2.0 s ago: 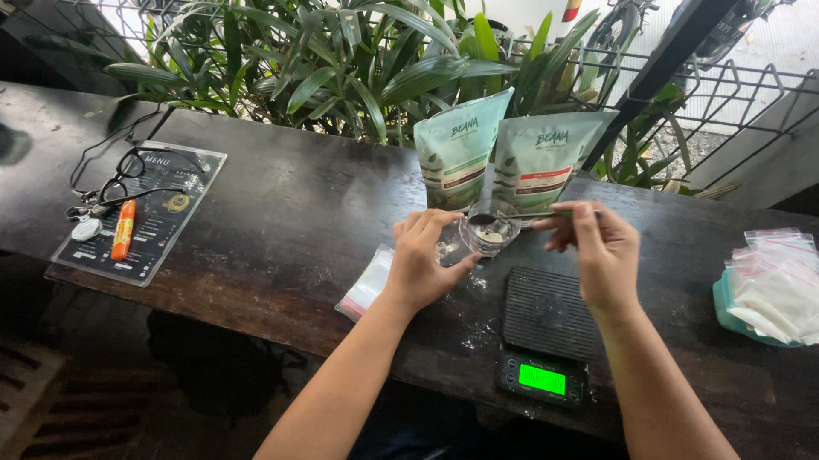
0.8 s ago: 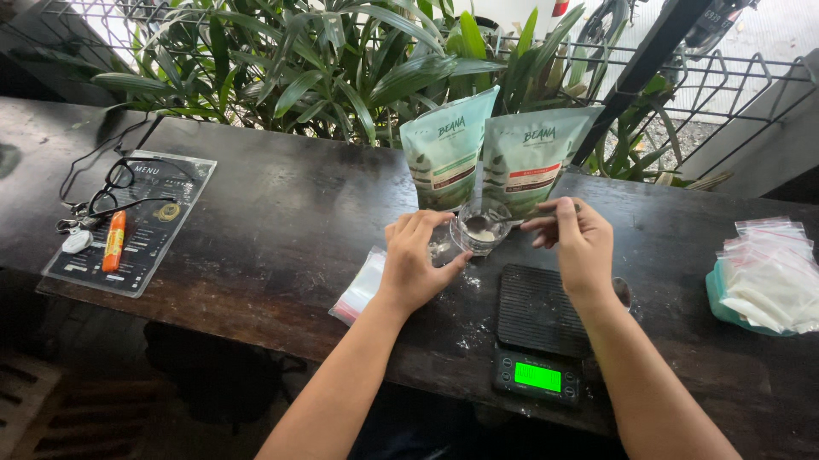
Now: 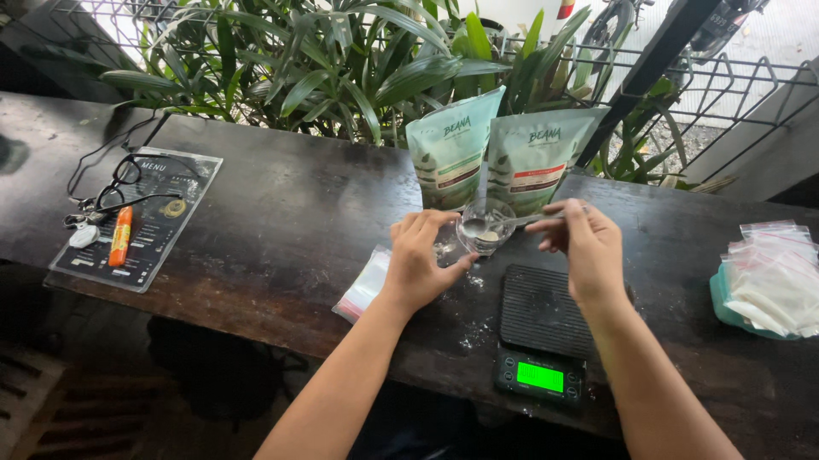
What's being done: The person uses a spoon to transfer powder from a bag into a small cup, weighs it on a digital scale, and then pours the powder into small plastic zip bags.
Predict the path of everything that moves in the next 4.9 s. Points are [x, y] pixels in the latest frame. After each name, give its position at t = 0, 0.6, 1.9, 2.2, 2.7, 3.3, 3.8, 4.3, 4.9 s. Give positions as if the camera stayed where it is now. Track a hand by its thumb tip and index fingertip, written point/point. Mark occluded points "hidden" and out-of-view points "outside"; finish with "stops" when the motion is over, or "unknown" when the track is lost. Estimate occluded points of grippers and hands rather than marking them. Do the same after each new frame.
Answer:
small metal spoon: [531, 218] [527, 215] [531, 218] [532, 221] [536, 221] [537, 220] [538, 215] [511, 228] [538, 211]
right hand: [572, 202]/[546, 208] [584, 200]/[548, 209] [577, 194]/[547, 209] [575, 195]/[547, 212] [583, 196]/[555, 210] [584, 195]/[556, 209] [596, 194]/[564, 208] [532, 214]/[504, 227] [587, 199]/[553, 211]

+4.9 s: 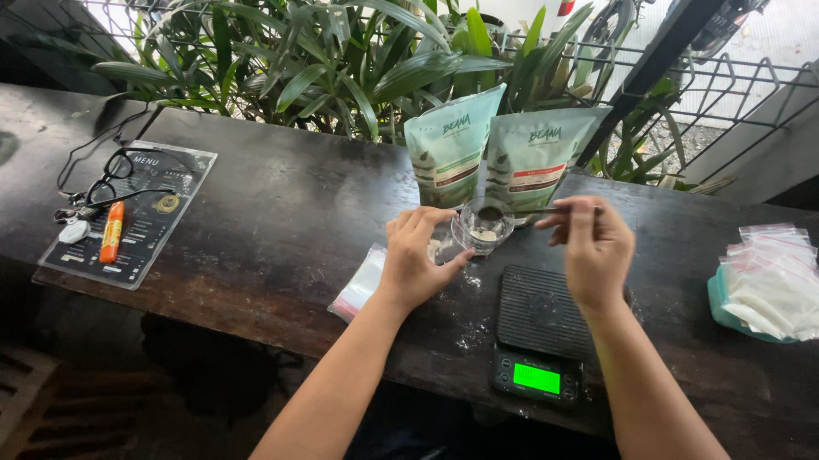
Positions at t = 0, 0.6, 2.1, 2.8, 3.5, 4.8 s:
small metal spoon: [537, 211] [513, 220] [508, 224] [499, 227] [520, 220] [530, 219]
right hand: [587, 199]/[553, 211] [536, 204]/[517, 220] [535, 211]/[510, 222] [502, 226]/[503, 228] [562, 195]/[535, 212] [576, 195]/[549, 212]

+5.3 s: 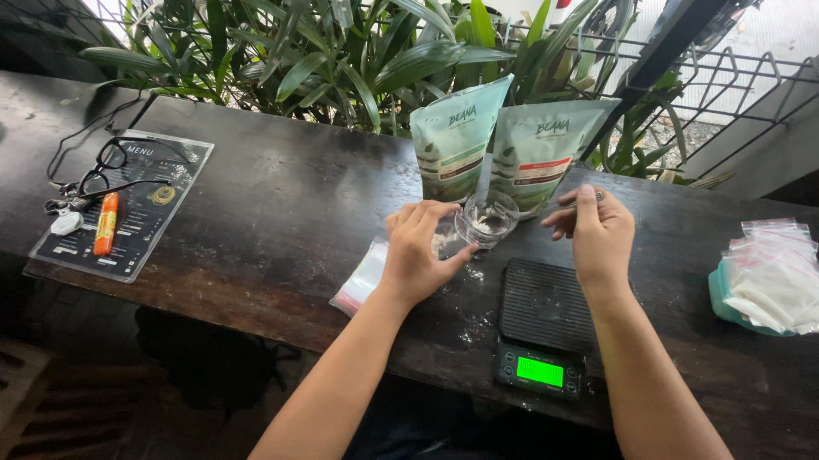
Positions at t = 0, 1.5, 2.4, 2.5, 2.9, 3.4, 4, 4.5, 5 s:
small metal spoon: [539, 212] [526, 210] [536, 214] [536, 214] [532, 211] [533, 200] [719, 350] [707, 365] outside
small clear zip bag with powder: [448, 238] [445, 239] [446, 237] [446, 237] [446, 237] [444, 237] [450, 245] [493, 278] [606, 299]
left hand: [477, 246]/[457, 209] [477, 248]/[456, 207] [477, 248]/[455, 207] [477, 247]/[455, 207] [478, 248]/[455, 209] [478, 246]/[454, 207] [478, 255]/[459, 215] [522, 306]/[498, 248] [633, 319]/[623, 264]
right hand: [585, 188]/[558, 205] [593, 193]/[557, 204] [581, 195]/[555, 206] [581, 195]/[558, 204] [580, 193]/[555, 201] [603, 187]/[574, 194] [723, 380]/[721, 379] [647, 384]/[668, 379] [617, 316]/[620, 316]

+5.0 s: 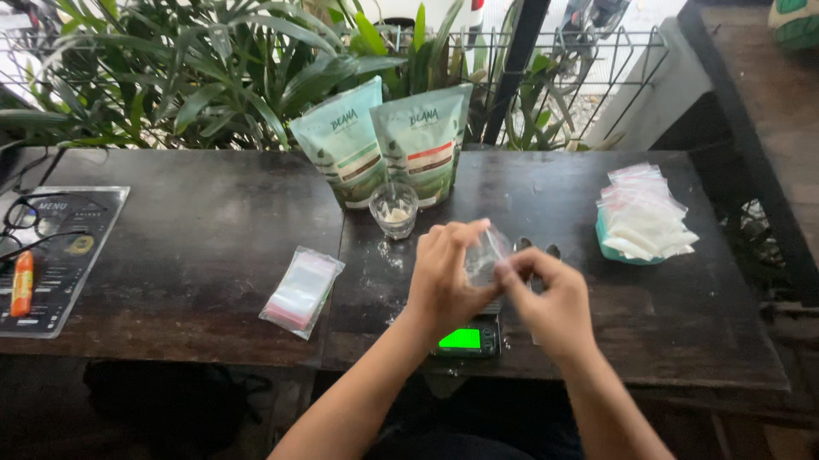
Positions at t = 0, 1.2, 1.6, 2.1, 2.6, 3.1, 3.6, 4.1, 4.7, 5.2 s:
small clear zip bag with powder: [484, 258] [491, 236] [490, 242] [486, 242] [487, 237] [487, 243] [462, 270] stops
left hand: [505, 270]/[484, 224] [479, 223]/[477, 226] [483, 230]/[482, 231] [481, 227]/[482, 231] [480, 226]/[476, 226] [483, 230]/[476, 234] [429, 212]/[437, 222] [320, 184]/[332, 222] [304, 180]/[321, 219] [316, 176]/[327, 212]
right hand: [500, 271]/[502, 271] [504, 221]/[504, 224] [489, 233]/[490, 232] [495, 232]/[494, 230] [499, 227]/[500, 225] [495, 230]/[496, 231] [474, 249]/[474, 241] [586, 168]/[576, 183] [574, 175]/[558, 189] [474, 253]/[474, 241]

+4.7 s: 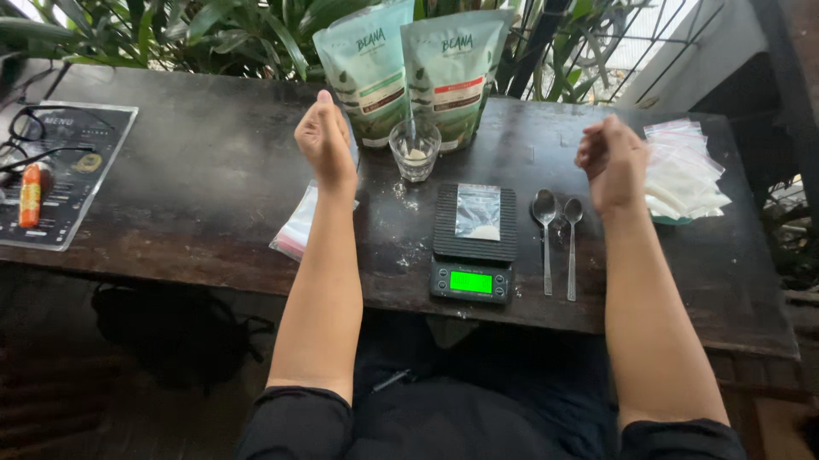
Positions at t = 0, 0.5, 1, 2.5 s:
small clear zip bag with powder: [477, 212] [478, 212] [518, 189] [713, 190]
left hand: [322, 94]/[338, 140] [335, 93]/[344, 135] [345, 95]/[355, 133] [371, 110]/[374, 146]
right hand: [608, 118]/[588, 132] [492, 194]/[493, 182] [546, 183]/[549, 179] [774, 141]/[774, 138]

